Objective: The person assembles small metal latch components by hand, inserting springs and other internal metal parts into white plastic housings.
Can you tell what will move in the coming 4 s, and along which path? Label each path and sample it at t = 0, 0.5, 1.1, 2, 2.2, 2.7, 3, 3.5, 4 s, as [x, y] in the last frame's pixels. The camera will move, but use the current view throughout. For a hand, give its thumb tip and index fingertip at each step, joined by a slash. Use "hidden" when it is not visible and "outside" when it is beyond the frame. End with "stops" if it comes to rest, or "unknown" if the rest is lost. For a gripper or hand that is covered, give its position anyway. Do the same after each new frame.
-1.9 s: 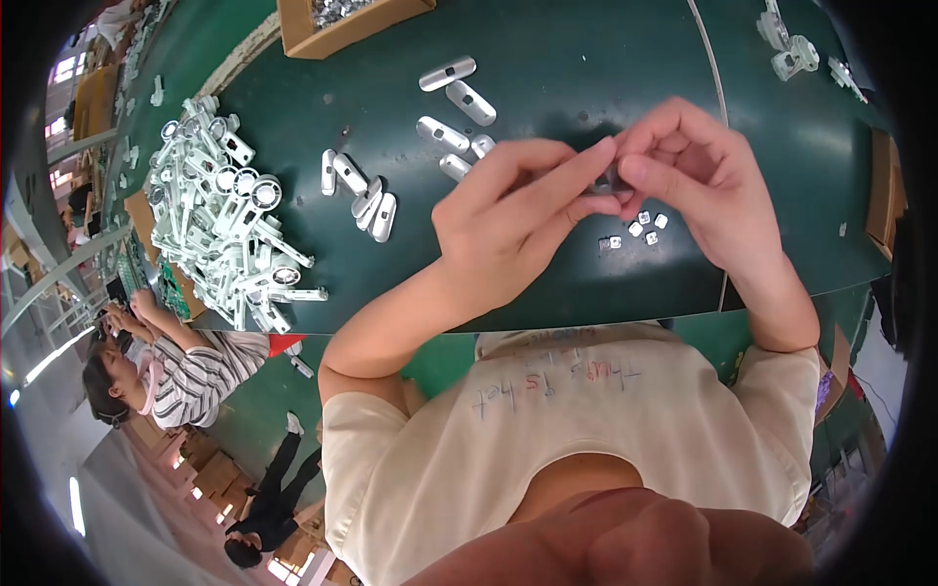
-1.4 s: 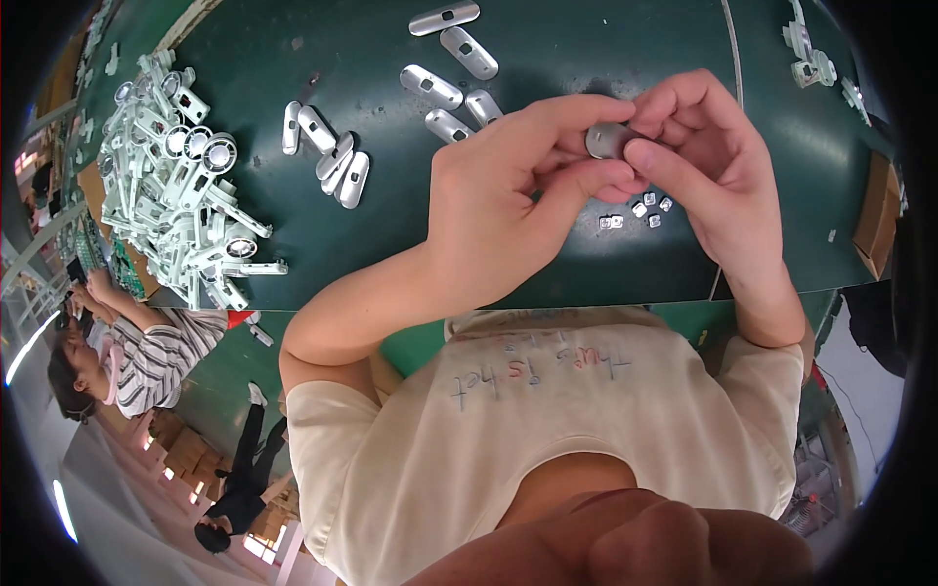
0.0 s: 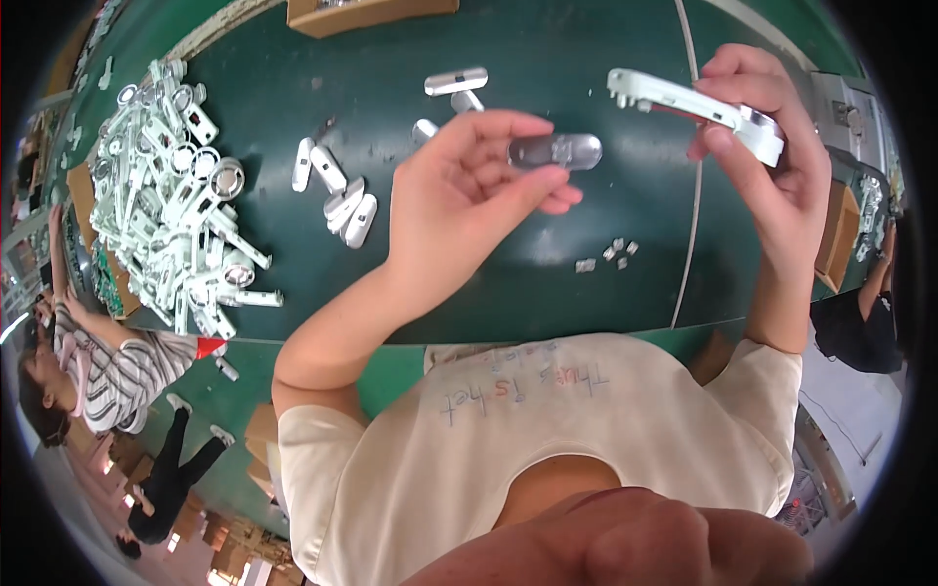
silver oval cover plate: [555, 151] [574, 174] [601, 189] hidden hidden hidden hidden hidden hidden
white plastic housing with wires: [701, 111] [657, 189] [619, 193] [607, 196] [608, 198] [608, 197] [606, 189] [600, 28] hidden
small square metal button: [563, 151] [584, 177] hidden hidden hidden hidden hidden hidden hidden
left hand: [550, 176]/[542, 127] [572, 202]/[569, 150] [584, 213]/[580, 163] [561, 192]/[566, 163] [560, 194]/[560, 164] [558, 193]/[560, 162] [539, 174]/[523, 142] [522, 143]/[481, 76] [434, 72]/[433, 53]
right hand: [714, 111]/[706, 57] [650, 211]/[676, 146] [619, 218]/[635, 167] [605, 220]/[620, 160] [605, 227]/[615, 170] [605, 217]/[619, 178] [603, 207]/[624, 167] [611, 31]/[612, 16] [668, 118]/[665, 103]

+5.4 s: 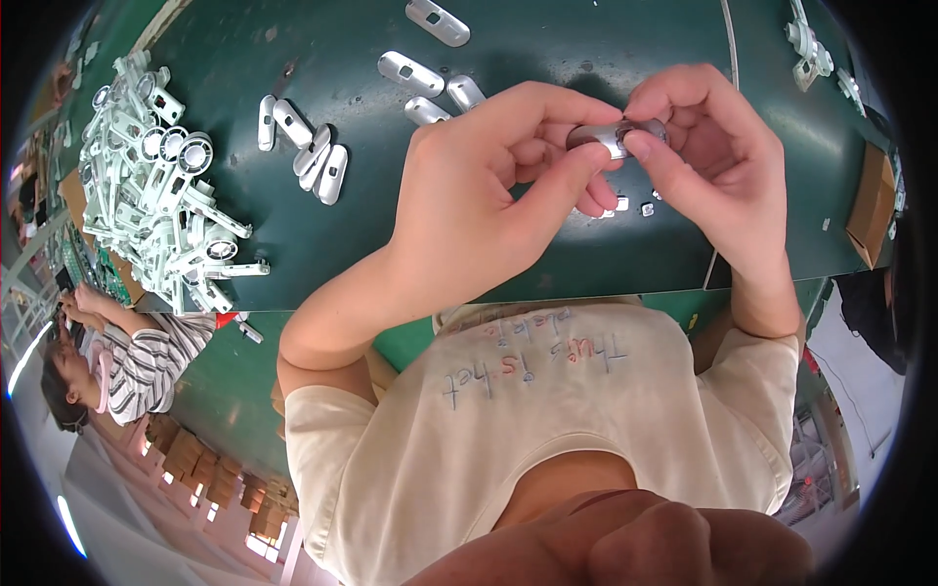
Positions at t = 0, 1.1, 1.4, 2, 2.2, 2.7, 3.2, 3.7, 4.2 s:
silver oval cover plate: [616, 138] [588, 115] [588, 126] [595, 132] [592, 136] hidden hidden hidden hidden
silver oval cover plate: [437, 21] [437, 21] [437, 21] [437, 21] [437, 21] [437, 21] [444, 21] [487, 6] [495, 57]
white plastic housing with wires: [800, 26] [742, 95] [656, 141] [648, 139] [638, 147] [606, 38] hidden hidden hidden
small square metal button: [624, 130] [605, 113] hidden hidden hidden hidden hidden hidden hidden
left hand: [593, 161]/[604, 116] [579, 149]/[577, 85] [577, 164]/[580, 93] [592, 169]/[591, 103] [581, 145]/[577, 88] [506, 85]/[484, 26] [438, 30]/[442, 4] [470, 25]/[456, 3] [502, 64]/[509, 13]
right hand: [639, 156]/[634, 113] [753, 128]/[738, 29] [658, 173]/[674, 107] [651, 170]/[663, 108] [643, 169]/[652, 110] [611, 32]/outside outside [675, 198]/[678, 186] [689, 160]/[682, 137]

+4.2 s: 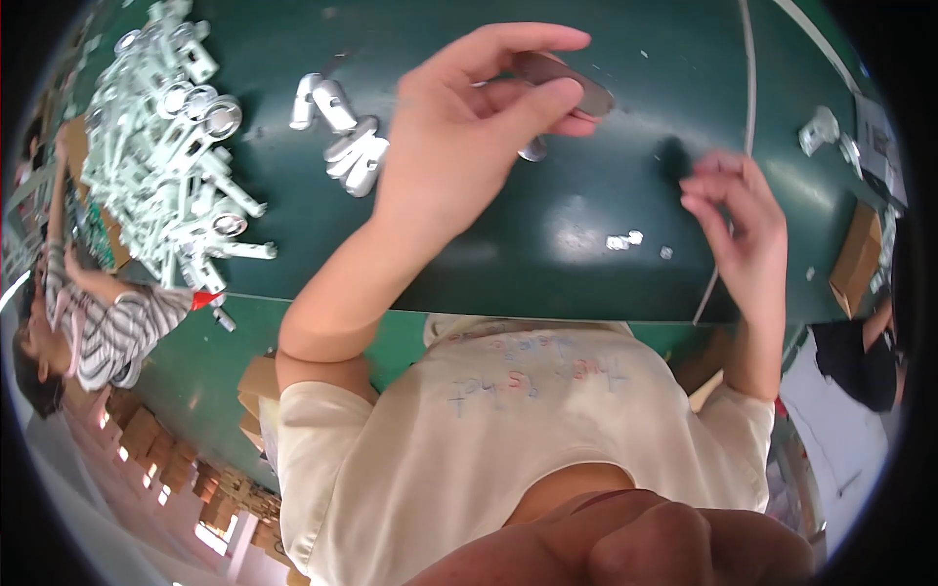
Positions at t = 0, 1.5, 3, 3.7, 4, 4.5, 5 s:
silver oval cover plate: [564, 85] [626, 180] [609, 146] [592, 130] [614, 138] [611, 157] [647, 179]
white plastic housing with wires: [819, 130] [819, 130] [720, 47] [694, 26] [720, 152] [692, 192] [660, 188]
small square metal button: hidden [630, 176] [605, 146] [590, 131] [618, 137] hidden hidden
left hand: [568, 92]/[579, 48] [616, 215]/[627, 154] [599, 170]/[605, 125] [579, 151]/[578, 101] [608, 163]/[607, 108] [610, 189]/[618, 129] [619, 201]/[631, 145]
right hand: [698, 202]/[696, 182] [651, 220]/[666, 186] [754, 67]/[752, 53] [745, 56]/[726, 24] [786, 144]/[729, 89] [685, 218]/[732, 165] [663, 218]/[684, 161]

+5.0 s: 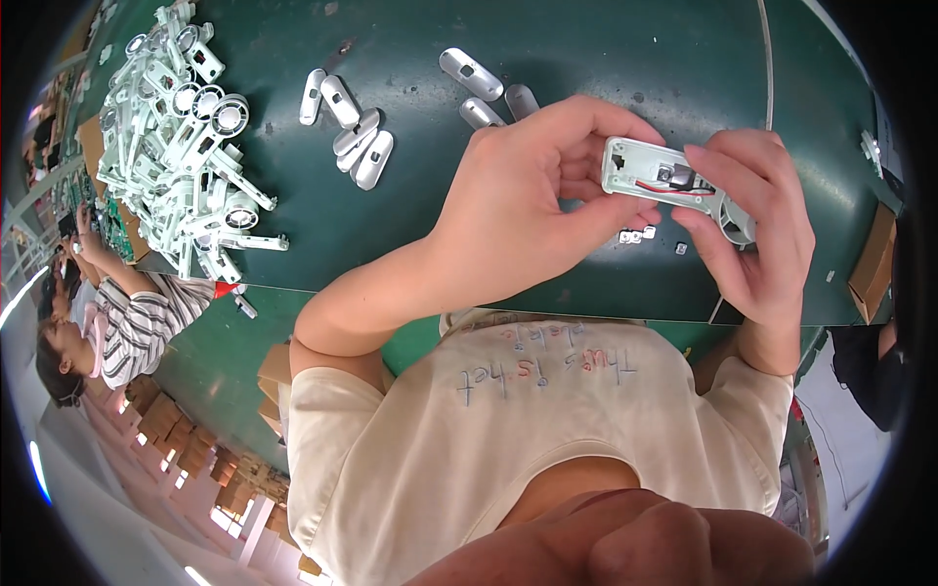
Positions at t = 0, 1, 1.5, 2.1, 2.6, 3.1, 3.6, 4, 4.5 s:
silver oval cover plate: [471, 73] [471, 73] [476, 68] [483, 63] [615, 126] [627, 149] [639, 146] [586, 88] [566, 76]
white plastic housing with wires: [679, 182] [683, 180] [643, 18] hidden hidden hidden hidden hidden hidden
small square metal button: [649, 231] [649, 231] [649, 231] [649, 231] [665, 207] [644, 146] [651, 149] [595, 88] [576, 77]
left hand: [633, 195]/[646, 136] [623, 166]/[628, 137] [563, 73]/[534, 15] [485, 63]/[484, 42] [594, 91]/[608, 92] [611, 127]/[621, 124] [627, 180]/[646, 111] [591, 123]/[589, 71] [593, 109]/[591, 58]
right hand: [680, 214]/[702, 154] [671, 212]/[686, 155] [665, 28]/outside [710, 163]/[716, 159] [684, 216]/[686, 199] [673, 193]/[663, 155] [674, 186]/[690, 159] unknown

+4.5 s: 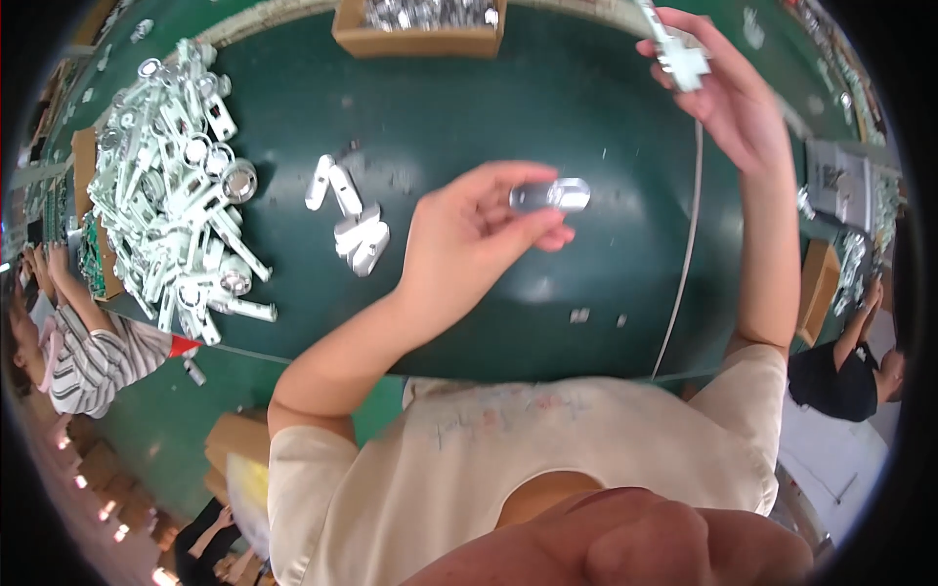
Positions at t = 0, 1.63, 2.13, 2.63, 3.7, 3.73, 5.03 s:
silver oval cover plate: [550, 195] [606, 260] hidden hidden hidden hidden hidden
silver oval cover plate: [506, 205] [506, 205] [523, 223] [540, 240] [578, 239] [582, 238] [559, 208]
white plastic housing with wires: [673, 47] [620, 269] [595, 157] hidden hidden hidden hidden
small square metal button: [585, 315] [585, 315] [585, 315] [585, 315] [611, 248] [607, 251] [569, 210]
left hand: [565, 220]/[567, 178] [580, 256]/[590, 237] [543, 189]/[519, 133] [530, 235]/[539, 219] [563, 238]/[578, 217] [567, 239]/[580, 218] [563, 234]/[567, 190]
right hand: [745, 49]/[708, 36] [620, 301]/[624, 251] [611, 176]/[617, 144] [674, 55]/[671, 43] [622, 261]/[623, 245] [621, 262]/[622, 246] outside

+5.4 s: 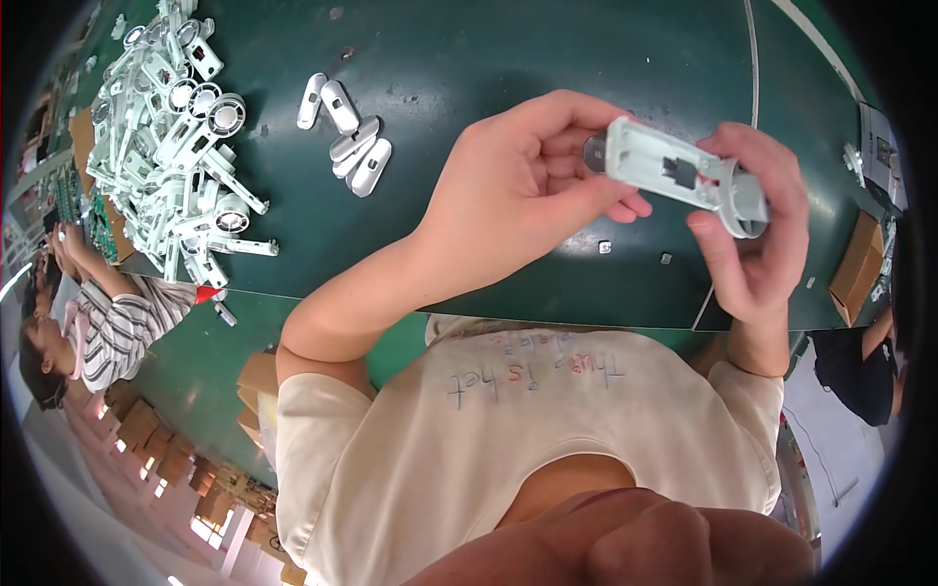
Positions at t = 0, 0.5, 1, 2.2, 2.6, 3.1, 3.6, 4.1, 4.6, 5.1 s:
silver oval cover plate: [608, 154] [644, 181] [642, 189] hidden hidden hidden hidden hidden hidden hidden
silver oval cover plate: [482, 142] [482, 142] [482, 142] [501, 178] [598, 118] [625, 144] [633, 155] [616, 141] [597, 127] [617, 189]
white plastic housing with wires: [684, 174] [661, 187] [653, 196] hidden hidden hidden hidden hidden hidden hidden
small square metal button: [625, 152] [652, 182] [650, 188] hidden hidden hidden hidden hidden hidden hidden
left hand: [619, 180]/[629, 122] [629, 218]/[639, 160] [629, 213]/[637, 182] [487, 172]/[487, 148] [568, 131]/[576, 98] [598, 162]/[604, 124] [611, 173]/[617, 140] [574, 88]/[579, 76] [578, 141]/[582, 112] [606, 195]/[622, 179]
right hand: [688, 211]/[724, 143] [670, 213]/[694, 166] [671, 217]/[688, 179] outside [622, 266]/[617, 251] [683, 166]/[686, 142] [680, 163]/[684, 147] [590, 308]/[573, 289] [631, 227]/[628, 203] [653, 221]/[650, 198]

